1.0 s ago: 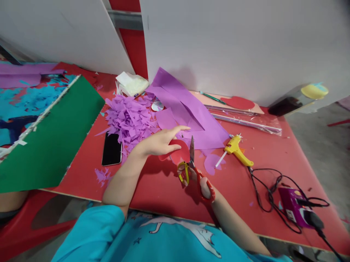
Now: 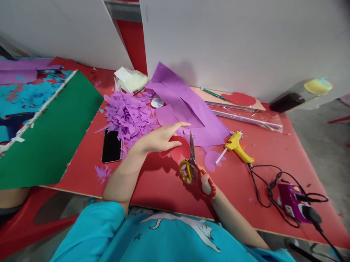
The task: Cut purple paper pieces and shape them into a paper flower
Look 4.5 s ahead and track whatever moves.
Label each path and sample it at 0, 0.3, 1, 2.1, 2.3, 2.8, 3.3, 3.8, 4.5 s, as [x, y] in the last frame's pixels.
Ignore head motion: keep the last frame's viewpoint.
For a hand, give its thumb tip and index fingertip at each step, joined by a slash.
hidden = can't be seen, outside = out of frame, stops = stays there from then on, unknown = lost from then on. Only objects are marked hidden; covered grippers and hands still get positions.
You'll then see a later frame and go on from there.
left hand: [180, 144]/[191, 126] [179, 144]/[190, 126] [177, 144]/[189, 126] [177, 147]/[189, 127] [177, 148]/[189, 128] [176, 149]/[189, 128] [177, 149]/[192, 130] [177, 150]/[194, 132] [180, 151]/[189, 123]
right hand: [208, 176]/[182, 170] [207, 175]/[184, 171] [203, 175]/[187, 177] [206, 180]/[179, 170] [205, 179]/[179, 169] [207, 179]/[180, 170] [206, 177]/[181, 170] [207, 177]/[183, 176] [204, 175]/[189, 179]

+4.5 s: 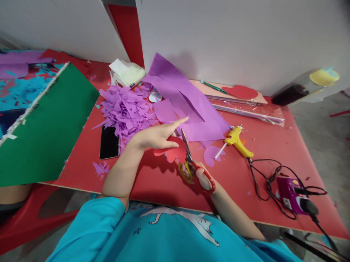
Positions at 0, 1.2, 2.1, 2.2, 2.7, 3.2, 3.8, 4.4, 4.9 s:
red and yellow handled scissors: [190, 161] hidden [215, 149] [215, 149] [214, 151] [215, 152] [202, 151] [196, 153] [192, 157]
red paper petal template: [176, 149] [175, 149] [192, 155] [192, 155] [191, 155] [192, 155] [185, 147] [178, 144] [178, 147]
left hand: [178, 147]/[187, 118] [179, 147]/[185, 113] [190, 150]/[190, 149] [190, 150]/[190, 149] [192, 148]/[189, 149] [194, 149]/[195, 149] [187, 140]/[189, 140] [180, 135]/[181, 135] [180, 138]/[183, 138]

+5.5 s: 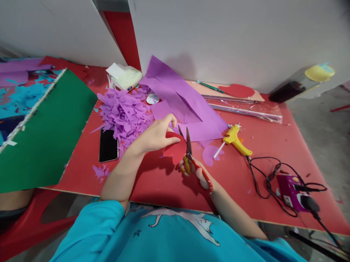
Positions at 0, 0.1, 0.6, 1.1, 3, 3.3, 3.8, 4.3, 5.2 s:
red and yellow handled scissors: [190, 157] [190, 157] [191, 157] [190, 158] [197, 158] [197, 161] [204, 156] [210, 152] [220, 151]
red paper petal template: [176, 148] [176, 148] [177, 147] [175, 147] [177, 140] [180, 140] [176, 147] [178, 160] hidden
purple paper petal: hidden hidden hidden hidden hidden hidden hidden [184, 168] [189, 151]
left hand: [177, 139]/[174, 129] [177, 139]/[174, 129] [178, 139]/[176, 130] [175, 138]/[171, 129] [178, 135]/[179, 123] [180, 135]/[181, 136] [177, 139]/[181, 137] [184, 154]/[185, 154] [194, 153]/[195, 143]
right hand: [200, 169]/[181, 162] [200, 169]/[181, 163] [203, 168]/[182, 166] [202, 169]/[186, 172] [201, 172]/[185, 156] [193, 174]/[186, 157] unknown

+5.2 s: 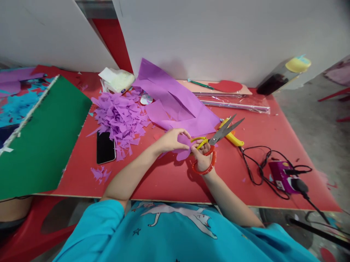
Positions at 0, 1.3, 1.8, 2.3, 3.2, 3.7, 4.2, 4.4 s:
red and yellow handled scissors: [211, 143] [199, 137] [203, 118] [183, 108] [174, 113] stops
purple paper petal: [184, 147] [172, 155] stops
purple paper petal: [205, 148] [205, 148] [205, 148] [205, 148] [204, 147] [188, 154] stops
left hand: [188, 148]/[189, 138] [170, 143]/[171, 136] [119, 142]/[95, 130] unknown
right hand: [192, 146]/[197, 144] [196, 145]/[200, 137] [204, 126]/[204, 117] [187, 117]/[186, 107] [194, 162]/[195, 152] [183, 167]/[182, 156] [186, 158]/[185, 150] [180, 158]/[179, 152]

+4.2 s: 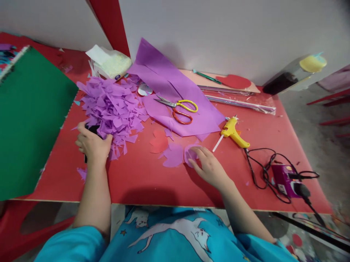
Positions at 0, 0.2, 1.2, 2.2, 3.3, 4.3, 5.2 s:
purple paper petal: [173, 155] [173, 155] [175, 157] [165, 156] hidden hidden hidden
purple paper petal: [191, 154] [189, 154] [189, 158] [180, 149] [179, 150] [184, 149] [191, 146]
left hand: [111, 137]/[84, 125] [117, 137]/[90, 123] [167, 168]/[172, 161] [161, 162]/[164, 158] [143, 131]/[139, 119] [163, 150]/[167, 148] [151, 134]/[154, 133]
right hand: [190, 159]/[188, 151] [183, 159]/[181, 151] [185, 164]/[184, 154] [178, 161]/[176, 147] [181, 159]/[178, 151] [191, 148]/[191, 138] [199, 149]/[192, 149]

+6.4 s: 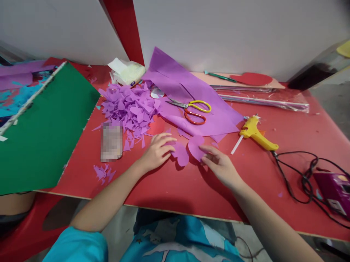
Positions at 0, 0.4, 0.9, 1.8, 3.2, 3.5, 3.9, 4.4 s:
purple paper petal: [180, 154] [174, 155] [177, 154] [175, 154] [173, 153] [173, 154] [174, 154] [179, 161]
purple paper petal: [196, 148] [196, 150] [191, 153] [192, 154] [190, 152] [189, 152] [189, 152] [196, 163]
left hand: [171, 149]/[174, 151] [162, 151]/[172, 151] [176, 165]/[180, 157] [177, 165]/[180, 153] [172, 159]/[171, 153] [165, 150]/[168, 148] [170, 164]/[171, 161] [173, 159]/[173, 160]
right hand: [203, 157]/[199, 147] [203, 158]/[199, 150] [204, 161]/[195, 152] [206, 164]/[199, 156] [200, 168]/[192, 162] [201, 168]/[193, 160] [200, 166]/[195, 164] [206, 165]/[206, 167]

